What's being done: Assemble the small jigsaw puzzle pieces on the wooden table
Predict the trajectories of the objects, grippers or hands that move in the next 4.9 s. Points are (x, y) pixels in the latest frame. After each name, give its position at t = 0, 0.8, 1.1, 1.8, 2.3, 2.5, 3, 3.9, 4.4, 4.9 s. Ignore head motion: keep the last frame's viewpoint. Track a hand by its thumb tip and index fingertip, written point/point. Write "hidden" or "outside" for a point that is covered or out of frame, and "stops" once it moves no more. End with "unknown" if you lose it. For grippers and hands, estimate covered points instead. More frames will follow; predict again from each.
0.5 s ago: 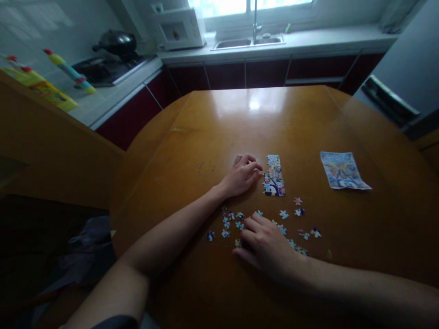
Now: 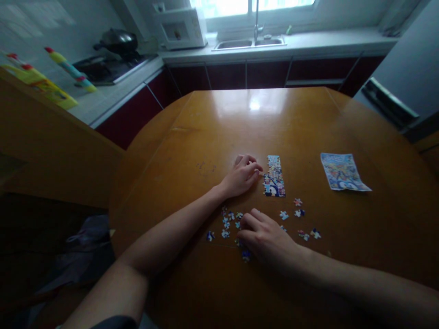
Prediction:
yellowish patterned puzzle piece: (238, 242) (258, 195) (269, 168) (267, 172) stops
right hand: (243, 239)/(244, 244) (263, 196)/(261, 198) (274, 168)/(272, 168) (276, 171)/(267, 173) (274, 172)/(265, 173) (274, 172)/(264, 173) (275, 170)/(265, 171) (273, 171)/(265, 173) stops

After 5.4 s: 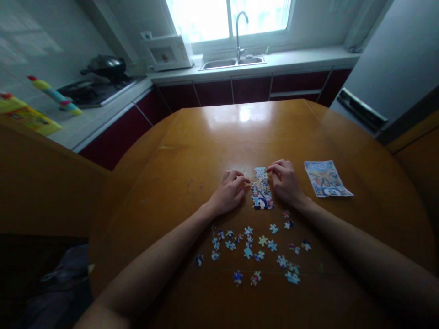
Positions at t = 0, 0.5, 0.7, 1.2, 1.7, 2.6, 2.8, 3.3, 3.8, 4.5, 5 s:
pink multicolored puzzle piece: (256, 279) (256, 279) (256, 279) (256, 279) (256, 279) (256, 279) (256, 279) (256, 279) (256, 279) (256, 279) (256, 268)
greenish puzzle piece: (294, 268) (294, 268) (294, 268) (294, 268) (294, 268) (294, 266) (294, 266) (286, 263) stops
right hand: (273, 171)/(266, 174) (272, 173)/(265, 175) (272, 173)/(265, 175) (272, 173)/(266, 174) (274, 169)/(269, 167) (306, 273)/(292, 269) (305, 275)/(291, 264) (301, 276)/(288, 274) (294, 257)/(283, 253) (264, 269)/(259, 274) (260, 268)/(263, 272)

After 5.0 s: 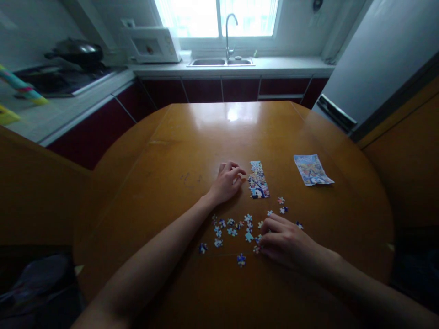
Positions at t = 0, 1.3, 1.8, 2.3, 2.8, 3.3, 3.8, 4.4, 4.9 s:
pink multicolored puzzle piece: (257, 249) (250, 172) (251, 172) (250, 172) (250, 171) (245, 174) (246, 171) (250, 170) (250, 172)
right hand: (261, 248)/(264, 252) (251, 173)/(250, 173) (255, 170)/(251, 169) (254, 171)/(250, 170) (253, 170)/(253, 172) (246, 175)/(246, 178) (248, 172)/(247, 168) (254, 171)/(252, 170) (258, 170)/(251, 170)

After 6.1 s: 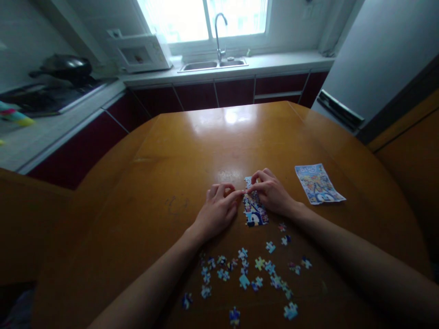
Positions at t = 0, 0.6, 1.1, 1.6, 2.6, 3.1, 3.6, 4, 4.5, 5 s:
light blue puzzle piece: (270, 267) (270, 267) (270, 267) (270, 267) (270, 266) (270, 263) (263, 208) (245, 185) stops
right hand: (254, 191)/(247, 196) (255, 189)/(246, 195) (250, 191)/(248, 197) (255, 184)/(248, 187) (275, 264)/(273, 268) (277, 263)/(277, 267) (263, 211)/(262, 211) (248, 187)/(248, 186) (247, 188)/(246, 188) (252, 185)/(245, 187)

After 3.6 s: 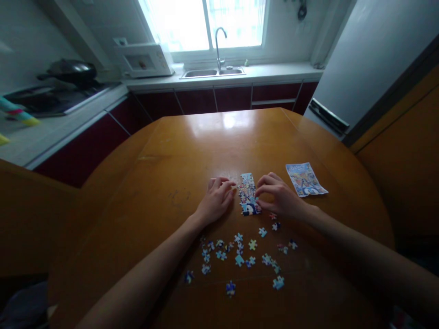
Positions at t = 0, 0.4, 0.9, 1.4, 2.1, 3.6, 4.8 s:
light blue puzzle piece: (256, 198) (241, 181) stops
right hand: (257, 201)/(255, 200) (243, 182)/(243, 182) (243, 183)/(242, 183) (247, 181)/(241, 182) stops

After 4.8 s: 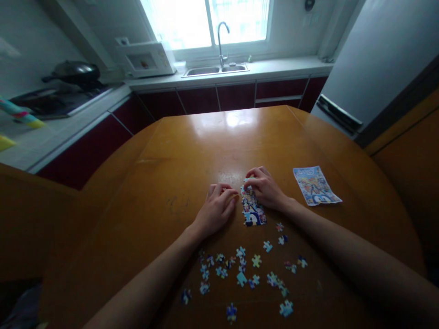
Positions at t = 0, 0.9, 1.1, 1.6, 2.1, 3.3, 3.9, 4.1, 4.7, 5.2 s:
right hand: (251, 185)/(244, 191) (263, 173)/(255, 175) (265, 172)/(257, 173) (266, 197)/(259, 197) (263, 259)/(262, 262) (250, 244)/(243, 250) (249, 246)/(249, 250) (252, 241)/(250, 248) (250, 248)/(247, 249) (249, 247)/(248, 249)

